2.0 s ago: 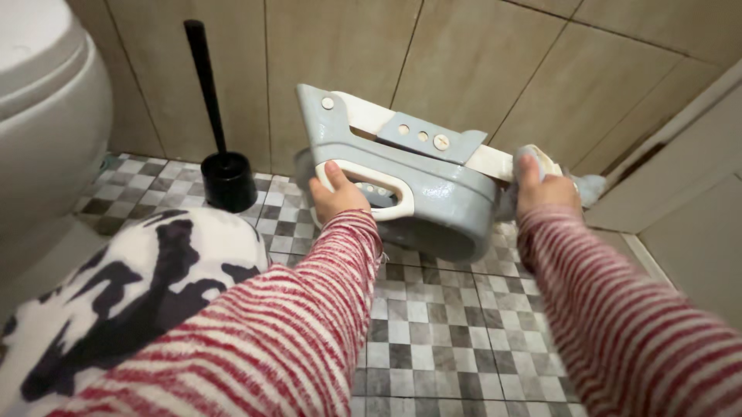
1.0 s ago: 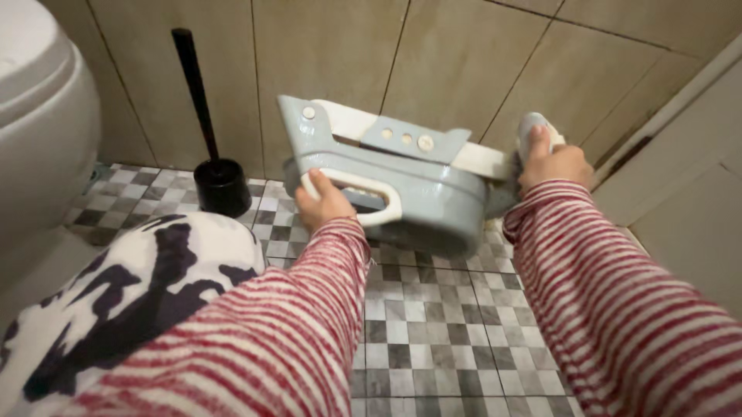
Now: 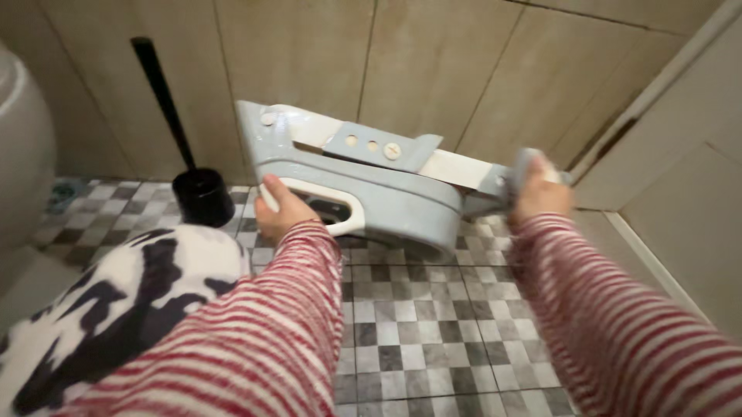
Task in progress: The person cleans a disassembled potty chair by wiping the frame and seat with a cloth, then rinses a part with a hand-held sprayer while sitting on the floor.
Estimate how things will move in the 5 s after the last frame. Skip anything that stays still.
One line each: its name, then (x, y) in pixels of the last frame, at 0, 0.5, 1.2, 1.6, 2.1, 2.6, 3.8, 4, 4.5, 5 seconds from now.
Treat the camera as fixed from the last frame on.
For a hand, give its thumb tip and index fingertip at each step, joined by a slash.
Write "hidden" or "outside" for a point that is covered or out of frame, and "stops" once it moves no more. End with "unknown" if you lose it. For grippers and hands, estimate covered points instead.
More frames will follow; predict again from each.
grey and white potty seat with ladder frame: (377, 189) (371, 181) (365, 182) (359, 178) (368, 188) (370, 188) (386, 160) (368, 167) (363, 163) (352, 190)
grey and white scrub brush: (526, 171) (526, 157) (565, 163) (468, 214) (543, 169) (492, 165) (341, 166) (394, 169) (386, 158) (300, 104)
left hand: (267, 175)/(272, 192) (259, 175)/(263, 194) (255, 168)/(264, 185) (252, 174)/(254, 188) (265, 176)/(266, 191) (262, 179)/(276, 193) (275, 171)/(288, 179) (278, 169)/(297, 182) (285, 157)/(305, 172) (295, 146)/(299, 153)
right hand: (534, 155)/(535, 158) (546, 144)/(537, 179) (591, 145)/(587, 183) (494, 192)/(503, 226) (563, 147)/(551, 183) (480, 152)/(478, 176) (343, 166)/(361, 197) (390, 164)/(406, 192) (379, 154)/(394, 179) (278, 104)/(322, 131)

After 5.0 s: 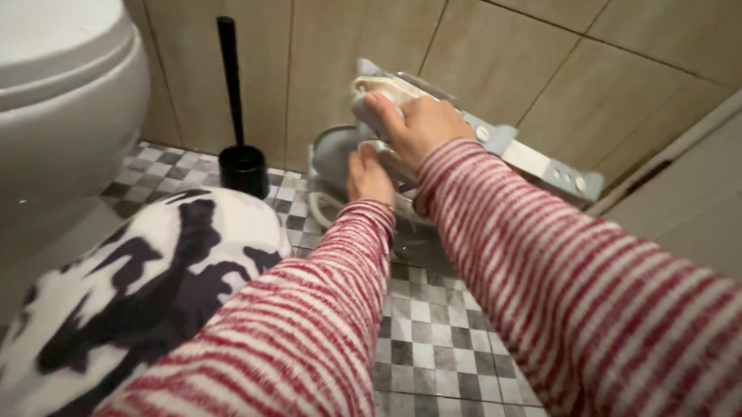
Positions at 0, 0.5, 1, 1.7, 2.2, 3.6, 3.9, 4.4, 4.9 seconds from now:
grey and white potty seat with ladder frame: (406, 191) (420, 166) (426, 180) (423, 184) (414, 190) (417, 193) (421, 203) stops
grey and white scrub brush: (388, 102) (443, 155) (408, 139) (458, 161) (493, 175) (438, 154) (459, 140) (472, 151) (450, 160)
left hand: (363, 141)/(361, 148) (341, 145)/(357, 153) (352, 144)/(363, 152) (331, 157)/(342, 172) (314, 165)/(331, 187) (331, 159)/(339, 180) (335, 163)/(341, 184) (341, 165)/(347, 184) (341, 157)/(347, 175)
right hand: (372, 98)/(399, 131) (439, 143)/(457, 174) (405, 125)/(427, 156) (454, 152)/(474, 181) (483, 152)/(501, 190) (456, 125)/(475, 153) (467, 102)/(492, 153) (488, 114)/(512, 157) (458, 128)/(485, 157)

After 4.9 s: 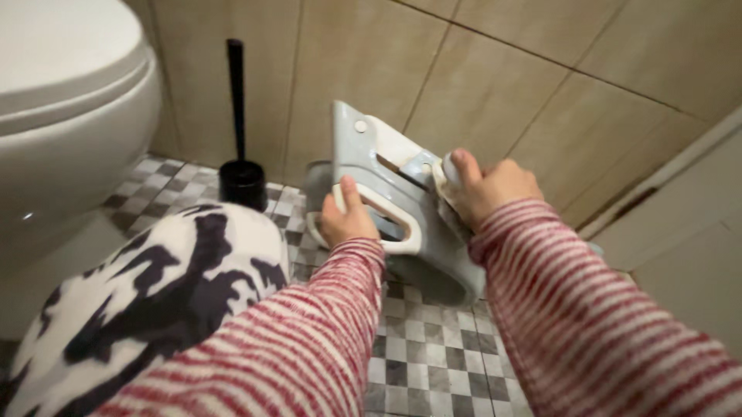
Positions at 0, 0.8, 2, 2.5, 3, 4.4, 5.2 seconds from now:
grey and white potty seat with ladder frame: (420, 218) (419, 224) (415, 226) (407, 231) (420, 227) (429, 210) (420, 209)
grey and white scrub brush: (448, 183) (445, 185) (434, 160) (394, 169) (402, 175) (506, 191) (466, 199)
left hand: (346, 175)/(349, 193) (343, 184)/(348, 202) (350, 188)/(354, 205) (359, 185)/(363, 201) (359, 180)/(361, 195) (353, 183)/(347, 193) (346, 187)/(342, 201)
right hand: (457, 154)/(480, 182) (453, 152)/(472, 185) (441, 127)/(453, 164) (394, 151)/(417, 178) (402, 156)/(423, 187) (512, 168)/(520, 197) (443, 186)/(469, 216)

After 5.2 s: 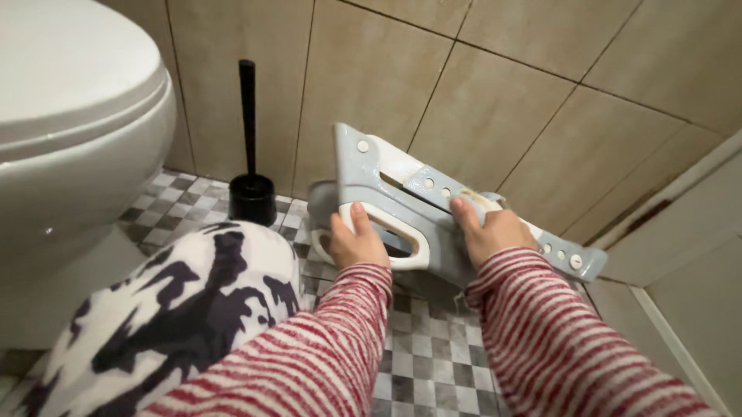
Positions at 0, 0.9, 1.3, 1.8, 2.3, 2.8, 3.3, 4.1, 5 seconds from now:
grey and white potty seat with ladder frame: (431, 222) (421, 221) (422, 221) (423, 230) (423, 228) (418, 243) (420, 235) (454, 190) (428, 219)
grey and white scrub brush: (478, 211) (520, 213) (505, 224) (521, 195) (450, 199) (491, 215) (519, 210) (377, 141) (481, 218)
left hand: (356, 202)/(352, 217) (335, 206)/(335, 222) (336, 206)/(337, 223) (333, 213)/(334, 229) (331, 214)/(330, 228) (332, 214)/(331, 226) (331, 214)/(330, 228) (371, 201)/(363, 210) (348, 200)/(348, 215)
right hand: (454, 199)/(482, 228) (531, 192)/(536, 229) (499, 203)/(519, 237) (531, 172)/(540, 202) (461, 183)/(473, 214) (495, 196)/(516, 227) (532, 189)/(528, 218) (374, 136)/(392, 166) (483, 204)/(481, 232)

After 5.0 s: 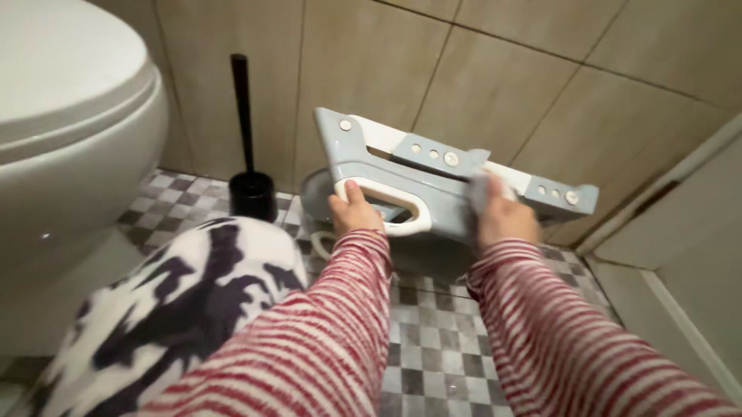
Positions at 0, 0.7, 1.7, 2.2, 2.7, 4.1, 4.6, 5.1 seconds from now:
grey and white potty seat with ladder frame: (431, 197) (418, 175) (423, 191) (424, 188) (414, 191) (447, 188) (445, 197) (440, 196)
grey and white scrub brush: (487, 195) (437, 186) (510, 227) (511, 234) (477, 221) (502, 223) (503, 217) (486, 212)
left hand: (348, 180)/(349, 195) (340, 179)/(350, 194) (324, 164)/(329, 181) (324, 164)/(327, 184) (313, 159)/(308, 182) (408, 166)/(395, 193) (391, 172)/(351, 167) (398, 156)/(356, 167)
right hand: (489, 179)/(487, 208) (439, 173)/(460, 201) (528, 205)/(522, 239) (535, 209)/(511, 245) (502, 212)/(473, 245) (530, 207)/(510, 231) (533, 208)/(510, 230) (519, 209)/(495, 236)

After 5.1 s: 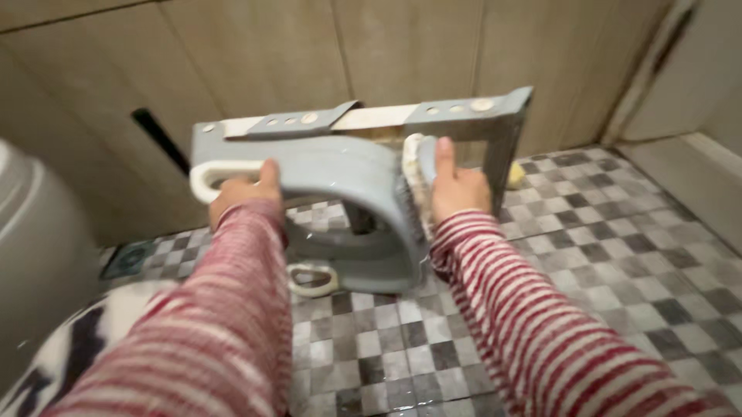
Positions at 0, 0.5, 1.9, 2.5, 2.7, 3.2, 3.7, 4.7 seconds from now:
grey and white potty seat with ladder frame: (354, 180) (361, 177) (365, 168) (363, 173) (359, 171) (364, 178) (361, 178) (358, 184)
grey and white scrub brush: (420, 174) (444, 209) (447, 258) (442, 221) (441, 229) (444, 248) (434, 295) (435, 221)
left hand: (275, 161)/(251, 186) (269, 158)/(227, 187) (271, 146)/(238, 181) (283, 155)/(260, 181) (280, 156)/(261, 181) (267, 155)/(244, 178) (262, 156)/(228, 187) (257, 158)/(234, 185)
right hand: (448, 158)/(446, 194) (470, 176)/(459, 211) (483, 249)/(462, 289) (465, 192)/(467, 230) (459, 199)/(466, 232) (473, 217)/(456, 248) (455, 270)/(439, 301) (466, 214)/(449, 236)

